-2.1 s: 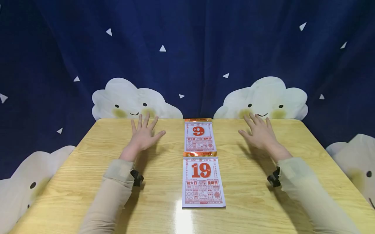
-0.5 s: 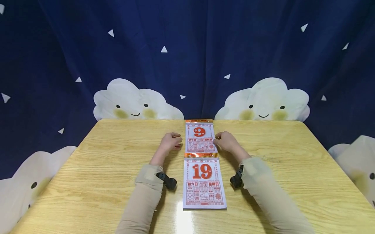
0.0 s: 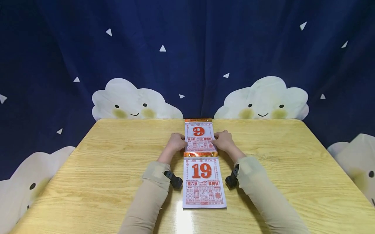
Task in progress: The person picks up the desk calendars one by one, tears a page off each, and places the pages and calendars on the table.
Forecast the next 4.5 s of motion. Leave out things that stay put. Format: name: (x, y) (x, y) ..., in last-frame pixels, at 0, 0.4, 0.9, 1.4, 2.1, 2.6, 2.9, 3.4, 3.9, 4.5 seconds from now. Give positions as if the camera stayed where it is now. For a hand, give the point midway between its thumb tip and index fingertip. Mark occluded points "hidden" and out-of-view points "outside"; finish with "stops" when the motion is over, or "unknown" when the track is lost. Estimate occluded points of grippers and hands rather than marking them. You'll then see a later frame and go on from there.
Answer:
tear-off daily calendar: (200, 136) (200, 135) (198, 131) (199, 124) (201, 125) (200, 125) stops
red number 9 calendar page: (200, 137) (200, 137) (198, 133) (199, 127) (201, 127) (200, 127) (199, 127) (199, 128) (198, 124) (208, 115)
left hand: (188, 143) (187, 140) (186, 136) (184, 130) (186, 129) (185, 130) (185, 129) (185, 130) (184, 130) (183, 128)
right hand: (214, 138) (216, 137) (214, 132) (216, 126) (219, 126) (219, 126) (209, 132) (202, 147) (206, 141) (223, 113)

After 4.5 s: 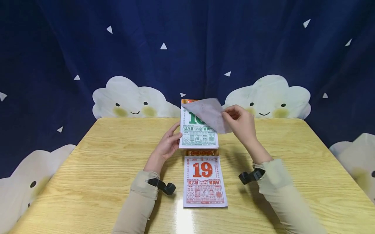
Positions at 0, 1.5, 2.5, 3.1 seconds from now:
tear-off daily calendar: (199, 125) (202, 127) (202, 127) (211, 133)
red number 9 calendar page: (210, 114) (222, 111) (224, 109) (214, 102)
left hand: (184, 127) (186, 129) (186, 129) (197, 134)
right hand: (225, 112) (235, 98) (236, 96) (211, 87)

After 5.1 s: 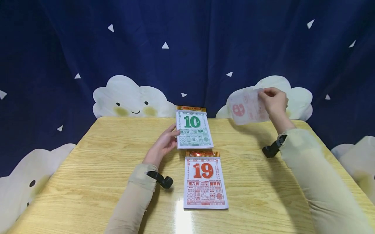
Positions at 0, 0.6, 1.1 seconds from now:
red number 9 calendar page: (249, 107) (234, 114) (230, 129)
right hand: (262, 92) (240, 112) (227, 135)

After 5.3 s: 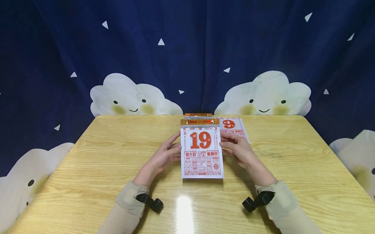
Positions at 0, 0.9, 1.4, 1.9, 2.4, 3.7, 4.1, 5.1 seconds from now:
tear-off daily calendar: (201, 148) (204, 140) (202, 140) (202, 140) (202, 140) (204, 142) stops
red number 19 calendar page: (201, 152) (204, 144) (202, 143) (202, 143) (202, 138) (213, 132) (217, 130) (221, 126)
right hand: (221, 139) (223, 129) (206, 150) (202, 165) (207, 154) (222, 129) (226, 124) (234, 114)

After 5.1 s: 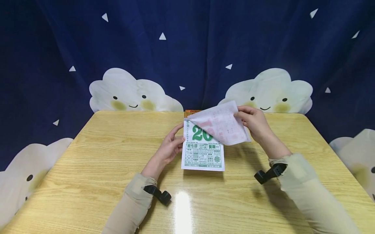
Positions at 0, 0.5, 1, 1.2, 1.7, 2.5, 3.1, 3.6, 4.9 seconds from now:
tear-off daily calendar: (203, 141) (203, 143) (196, 136) (196, 137) (187, 138) (189, 148) (193, 160) (194, 166) (198, 168)
red number 19 calendar page: (223, 124) (224, 123) (230, 114) (231, 114) (257, 109) (261, 120) (257, 132) (244, 143) (243, 168)
left hand: (186, 130) (187, 131) (180, 127) (179, 128) (171, 129) (173, 136) (179, 145) (182, 151) (183, 157)
right hand: (235, 111) (234, 110) (250, 107) (252, 106) (279, 103) (278, 113) (270, 127) (257, 147) (237, 187)

